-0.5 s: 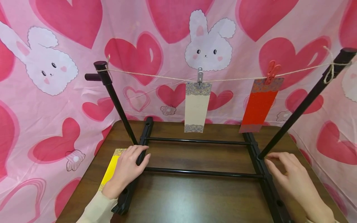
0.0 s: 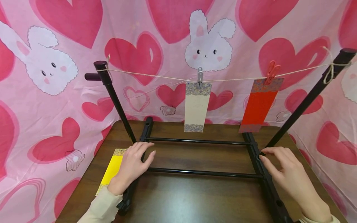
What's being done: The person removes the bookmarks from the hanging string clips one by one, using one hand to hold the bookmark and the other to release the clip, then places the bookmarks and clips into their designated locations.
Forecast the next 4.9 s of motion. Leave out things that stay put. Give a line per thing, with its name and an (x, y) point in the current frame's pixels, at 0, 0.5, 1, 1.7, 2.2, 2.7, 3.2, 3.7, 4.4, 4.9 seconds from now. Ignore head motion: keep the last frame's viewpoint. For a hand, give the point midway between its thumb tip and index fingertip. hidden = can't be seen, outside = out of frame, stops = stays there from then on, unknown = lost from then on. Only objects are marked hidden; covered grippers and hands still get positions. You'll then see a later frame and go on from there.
left hand: (153, 150) (158, 146) (161, 142) (168, 138) (171, 134) (175, 130) (180, 126) (182, 124) (187, 120) (188, 120)
right hand: (263, 157) (256, 151) (251, 143) (244, 138) (238, 133) (232, 126) (224, 113) (217, 101) (208, 82) (202, 75)

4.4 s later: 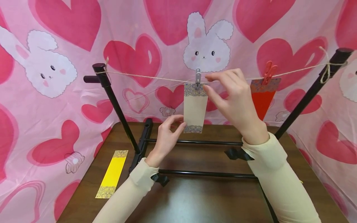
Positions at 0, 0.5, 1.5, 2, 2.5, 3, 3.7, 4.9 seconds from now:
cream bookmark with patterned ends: (195, 109) (195, 109) (193, 111) (193, 112) (193, 111) (191, 111) (190, 111) (189, 114)
gray clothespin: (198, 79) (198, 78) (196, 81) (198, 81) (197, 79) (197, 77) (197, 75) (204, 74)
left hand: (186, 121) (187, 121) (183, 123) (184, 124) (183, 124) (182, 124) (181, 124) (180, 126)
right hand: (205, 83) (199, 76) (196, 75) (199, 75) (201, 73) (203, 71) (203, 69) (211, 68)

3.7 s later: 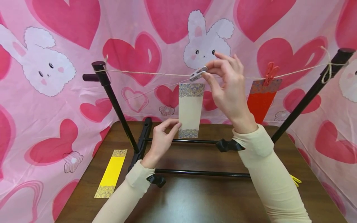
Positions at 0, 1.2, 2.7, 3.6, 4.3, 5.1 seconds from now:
cream bookmark with patterned ends: (190, 111) (190, 113) (190, 117) (190, 123) (186, 127) (181, 133)
gray clothespin: (198, 74) (205, 73) (224, 86) (229, 94) (233, 101) (236, 108)
left hand: (181, 124) (180, 126) (180, 130) (180, 135) (175, 140) (170, 146)
right hand: (204, 69) (213, 68) (232, 83) (238, 93) (244, 101) (247, 111)

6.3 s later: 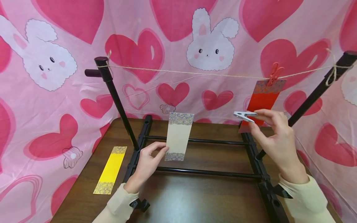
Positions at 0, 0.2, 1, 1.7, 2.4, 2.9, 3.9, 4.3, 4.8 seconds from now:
cream bookmark with patterned ends: (178, 138) (177, 139) (168, 141) (164, 145) (157, 149) (151, 150) (136, 153) (130, 156) (124, 157)
gray clothespin: (244, 116) (245, 117) (250, 122) (251, 125) (257, 132) (261, 137) (264, 143) (265, 145) (267, 148)
left hand: (168, 149) (166, 150) (158, 153) (154, 156) (148, 160) (142, 162) (128, 165) (122, 167) (116, 169)
right hand: (256, 119) (256, 120) (261, 126) (262, 130) (268, 136) (272, 141) (275, 147) (276, 149) (277, 152)

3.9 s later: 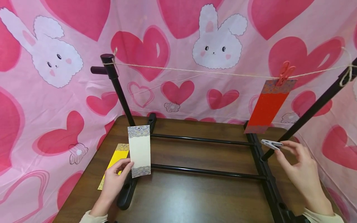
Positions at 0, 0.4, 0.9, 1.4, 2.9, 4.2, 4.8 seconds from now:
cream bookmark with patterned ends: (140, 151) (135, 154) (128, 155) (122, 156) (112, 152) (116, 157) (118, 159)
gray clothespin: (271, 144) (272, 146) (274, 149) (276, 152) (282, 158) (288, 165) (291, 167)
left hand: (132, 163) (126, 165) (120, 167) (115, 168) (102, 163) (104, 166) (106, 167)
right hand: (283, 149) (283, 151) (285, 154) (287, 157) (293, 162) (298, 168) (299, 171)

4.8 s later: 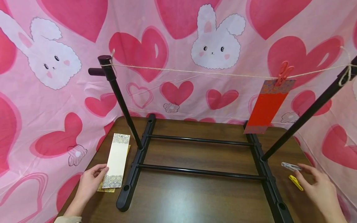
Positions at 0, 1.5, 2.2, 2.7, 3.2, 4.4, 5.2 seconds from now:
cream bookmark with patterned ends: (117, 160) (120, 163) (120, 163) (121, 163) stops
gray clothespin: (291, 167) (292, 172) (292, 174) (291, 178) (291, 184) stops
left hand: (105, 169) (107, 172) (106, 172) (106, 170) (106, 168) (108, 164) (120, 162)
right hand: (299, 171) (302, 176) (302, 179) (300, 183) (300, 188) (299, 188) (296, 174)

